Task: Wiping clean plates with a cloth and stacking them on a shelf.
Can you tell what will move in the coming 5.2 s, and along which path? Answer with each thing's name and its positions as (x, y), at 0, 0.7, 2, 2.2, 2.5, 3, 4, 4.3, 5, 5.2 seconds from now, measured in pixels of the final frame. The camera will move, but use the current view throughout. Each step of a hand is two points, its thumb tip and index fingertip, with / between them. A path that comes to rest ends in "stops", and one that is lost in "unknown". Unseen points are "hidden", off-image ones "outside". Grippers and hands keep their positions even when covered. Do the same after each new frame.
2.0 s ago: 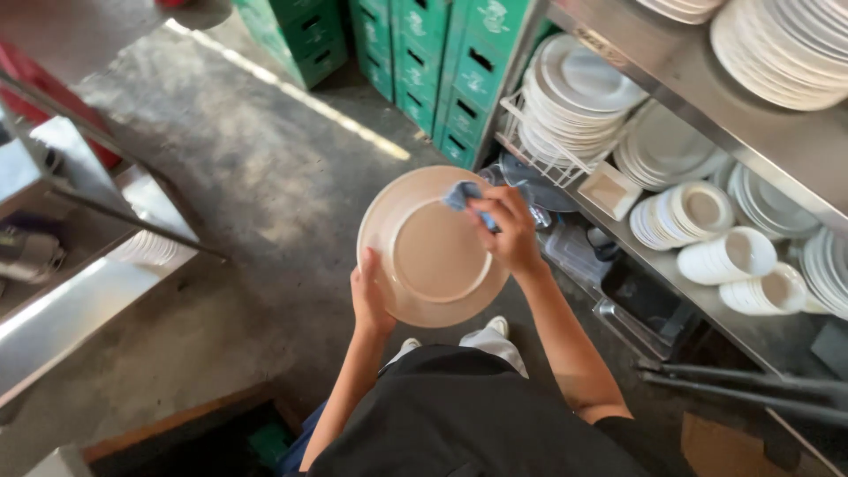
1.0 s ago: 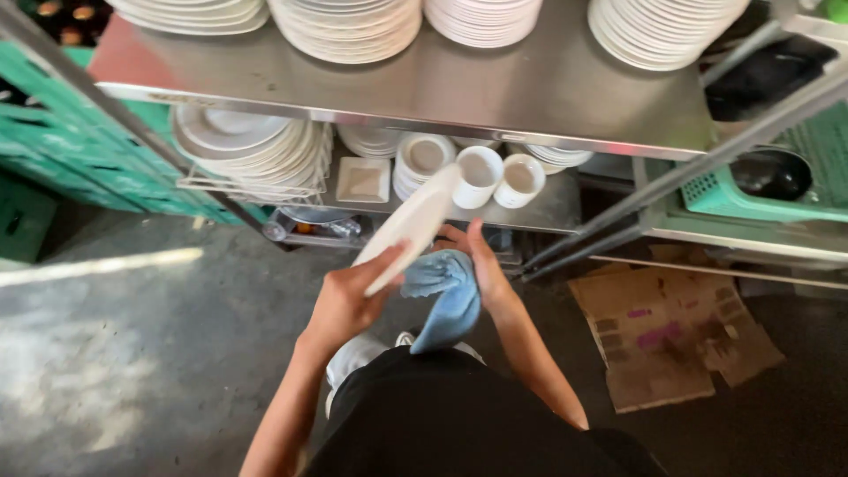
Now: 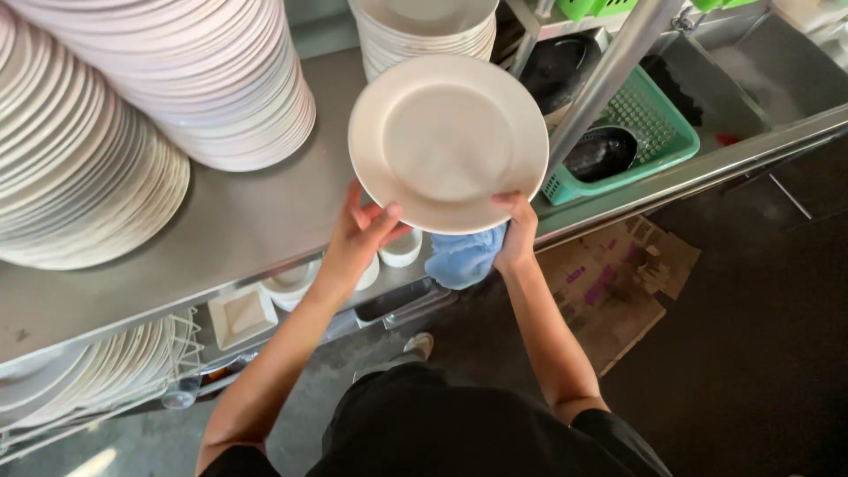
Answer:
light blue cloth: (464, 257) (486, 135) (357, 328) (339, 355) (275, 399) outside outside outside outside outside
white round plate: (448, 142) (444, 10) (340, 3) (340, 3) (340, 3) hidden hidden hidden hidden hidden
left hand: (395, 207)/(368, 168) (375, 41)/(371, 4) (309, 277)/(313, 262) (289, 327)/(301, 316) (255, 410)/(257, 399) outside outside outside outside outside
right hand: (505, 201)/(495, 192) (491, 62)/(481, 41) (320, 293)/(330, 309) (287, 331)/(301, 343) (229, 387)/(228, 388) outside outside outside outside outside

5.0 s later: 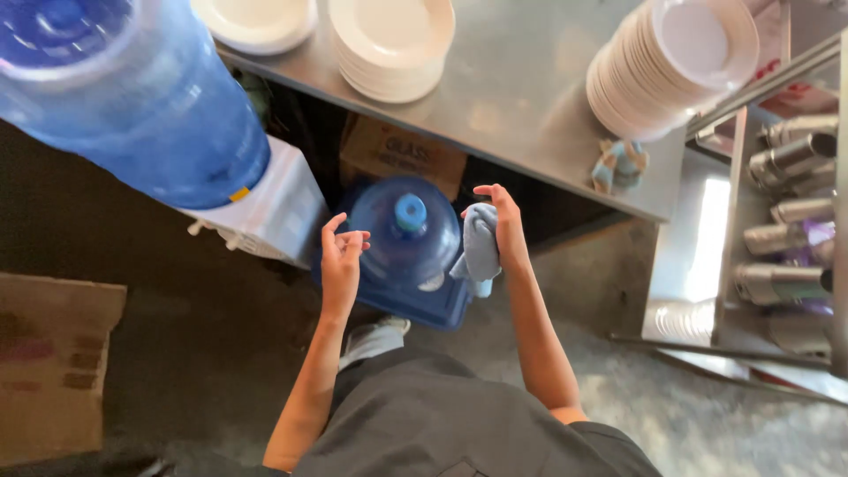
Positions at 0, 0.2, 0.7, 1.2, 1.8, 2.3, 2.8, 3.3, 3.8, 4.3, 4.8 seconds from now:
light blue cloth: (477, 248) (441, 186) (421, 115) (412, 111) (499, 240) (619, 311) (696, 413) (679, 420) (614, 370) (561, 311) (493, 288)
white round plate: (392, 20) (392, 20) (394, 7) (383, 17) (442, 134) (567, 272) (641, 410) (619, 419) (563, 389) (516, 339) (480, 275)
left hand: (359, 237)/(347, 218) (340, 188)/(329, 157) (348, 171)/(350, 140) (339, 125)/(349, 122) (393, 190)/(411, 164) (490, 311)/(506, 283) (538, 407)/(562, 385) (528, 423)/(546, 390) (487, 399)/(504, 363) (453, 349)/(467, 328) (401, 263)/(449, 253)
right hand: (493, 187)/(473, 191) (437, 140)/(440, 135) (426, 60)/(428, 86) (446, 67)/(438, 85) (506, 206)/(493, 208) (550, 271)/(602, 240) (666, 389)/(689, 353) (666, 400)/(687, 366) (584, 351)/(598, 315) (515, 291)/(516, 266) (421, 292)/(416, 277)

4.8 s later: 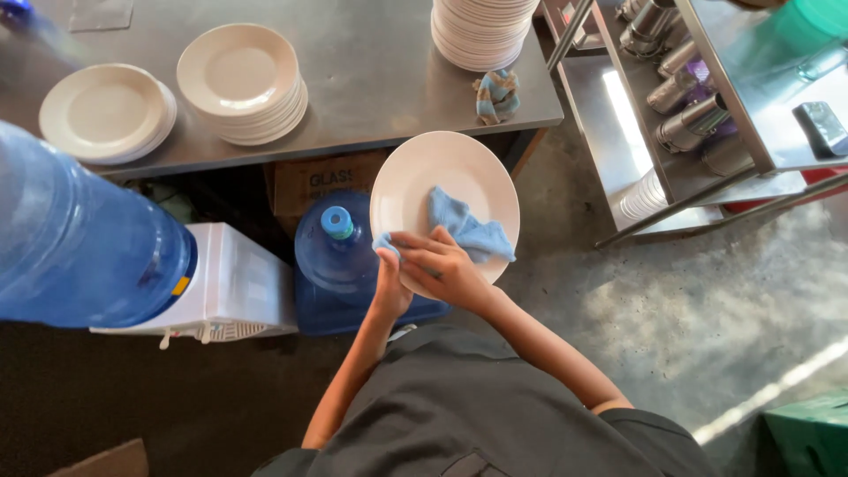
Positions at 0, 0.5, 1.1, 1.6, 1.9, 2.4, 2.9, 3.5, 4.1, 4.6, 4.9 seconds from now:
light blue cloth: (464, 228) (538, 229) (593, 266) (653, 256) (577, 269) (607, 216) (597, 198) (618, 186) (699, 208) (557, 209) (515, 208)
white round plate: (445, 215) (486, 209) (538, 261) (564, 277) (514, 270) (529, 253) (509, 220) (531, 240) (541, 233) (517, 227) (491, 206)
left hand: (375, 250)/(413, 222) (434, 242)/(444, 222) (471, 264)/(488, 263) (522, 313)/(523, 284) (462, 303)/(468, 285) (491, 302)/(493, 276) (401, 233)/(451, 221) (514, 258)/(513, 268) (483, 223)/(484, 231) (444, 205)/(465, 224) (414, 192)/(447, 209)
right hand: (405, 265)/(394, 253) (540, 243)/(543, 241) (533, 291)/(532, 286) (610, 262)/(609, 259) (516, 296)/(511, 289) (608, 213)/(608, 200) (562, 200)/(580, 199) (592, 189)/(616, 179) (758, 180)/(729, 158) (472, 217)/(470, 205) (438, 240)/(435, 227)

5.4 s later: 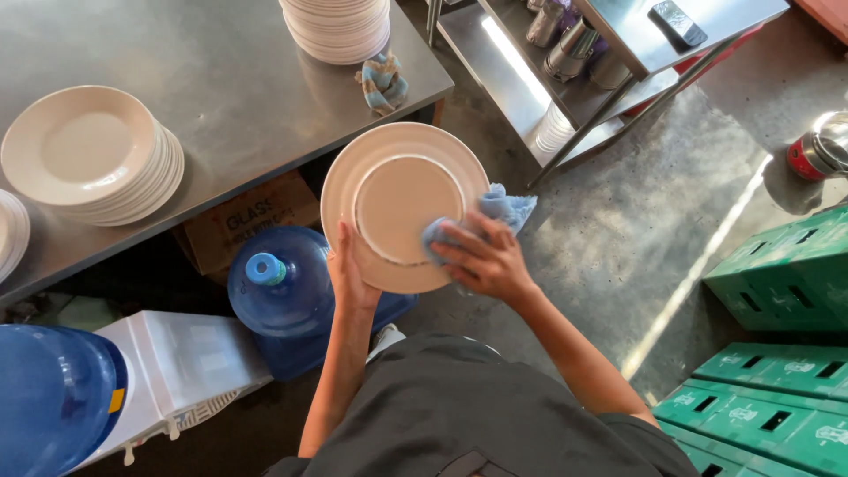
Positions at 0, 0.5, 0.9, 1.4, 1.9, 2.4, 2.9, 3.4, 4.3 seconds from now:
light blue cloth: (484, 219) (480, 222) (524, 207) (553, 215) (641, 272) (608, 351) (644, 456) outside outside
white round plate: (405, 207) (428, 204) (462, 213) (524, 247) (587, 251) (621, 269) (596, 363) outside outside
left hand: (339, 223)/(356, 224) (367, 217)/(379, 233) (422, 211)/(419, 231) (533, 241)/(518, 256) (588, 247)/(574, 268) (587, 277)/(587, 261) (606, 313)/(579, 320) outside outside
right hand: (445, 264)/(435, 247) (438, 229)/(420, 219) (534, 204)/(525, 186) (537, 180)/(544, 197) (686, 211)/(667, 245) (696, 335)/(666, 321) (710, 456)/(661, 456) outside outside

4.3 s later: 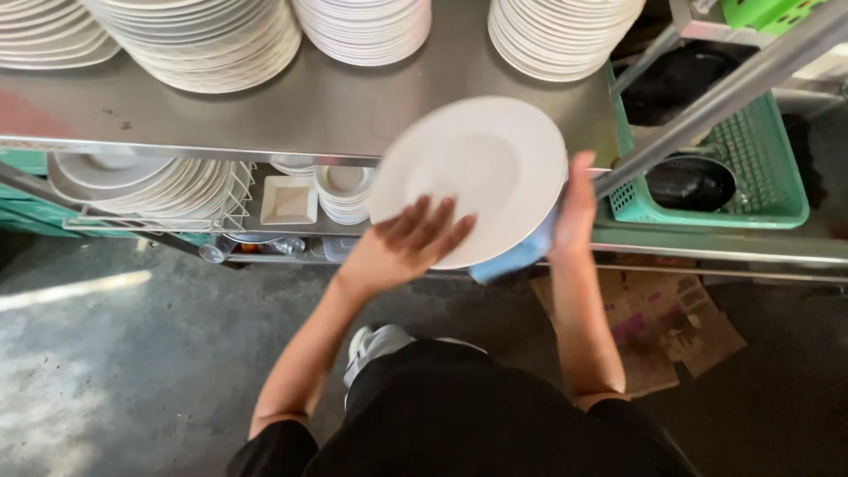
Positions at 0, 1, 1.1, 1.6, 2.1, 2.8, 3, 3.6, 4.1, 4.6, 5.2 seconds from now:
light blue cloth: (517, 254) (597, 61) (600, 70) (636, 58) (570, 124) (398, 286) (363, 305) (194, 368) outside outside outside
white round plate: (468, 182) outside outside outside outside outside outside hidden hidden hidden hidden
left hand: (447, 229)/(468, 215) outside outside outside outside (372, 265)/(377, 245) (305, 285)/(311, 273) (217, 399)/(219, 392) outside outside outside
right hand: (594, 154)/(556, 154) outside outside outside (565, 91)/(571, 96) (386, 252)/(386, 255) (336, 277)/(334, 266) (167, 364)/(162, 358) outside outside outside

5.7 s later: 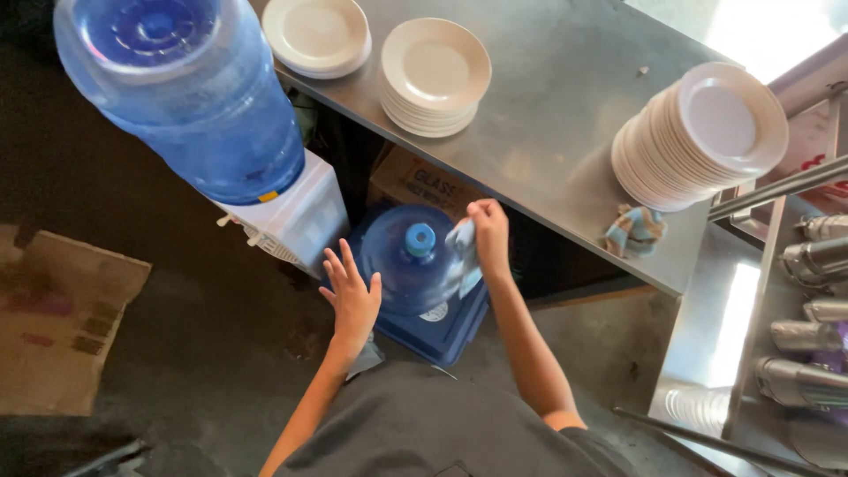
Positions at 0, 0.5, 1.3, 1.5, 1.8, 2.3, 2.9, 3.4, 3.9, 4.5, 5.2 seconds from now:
light blue cloth: (462, 256) (450, 153) (456, 226) (484, 268) (541, 253) (528, 278) (504, 287) (508, 305) (580, 324) (559, 349) (518, 307)
white round plate: (436, 64) (444, 57) (411, 124) (423, 177) (463, 233) (509, 281) (496, 257) (471, 248) (510, 305) (510, 335) (490, 287)
left hand: (378, 278)/(342, 241) (339, 219)/(329, 195) (354, 156)/(368, 138) (385, 224)/(386, 195) (421, 275)/(421, 239) (451, 317)/(465, 286) (446, 310)/(462, 282) (418, 295)/(440, 251) (445, 339)/(468, 295) (442, 371)/(464, 315) (423, 324)/(452, 273)
right hand: (469, 208)/(466, 210) (458, 99)/(463, 119) (465, 180)/(466, 197) (485, 213)/(483, 230) (551, 232)/(574, 221) (446, 289)/(449, 276) (415, 291)/(418, 276) (462, 312)/(470, 314) (492, 271)/(498, 264) (547, 307)/(549, 298) (519, 310)/(520, 287)

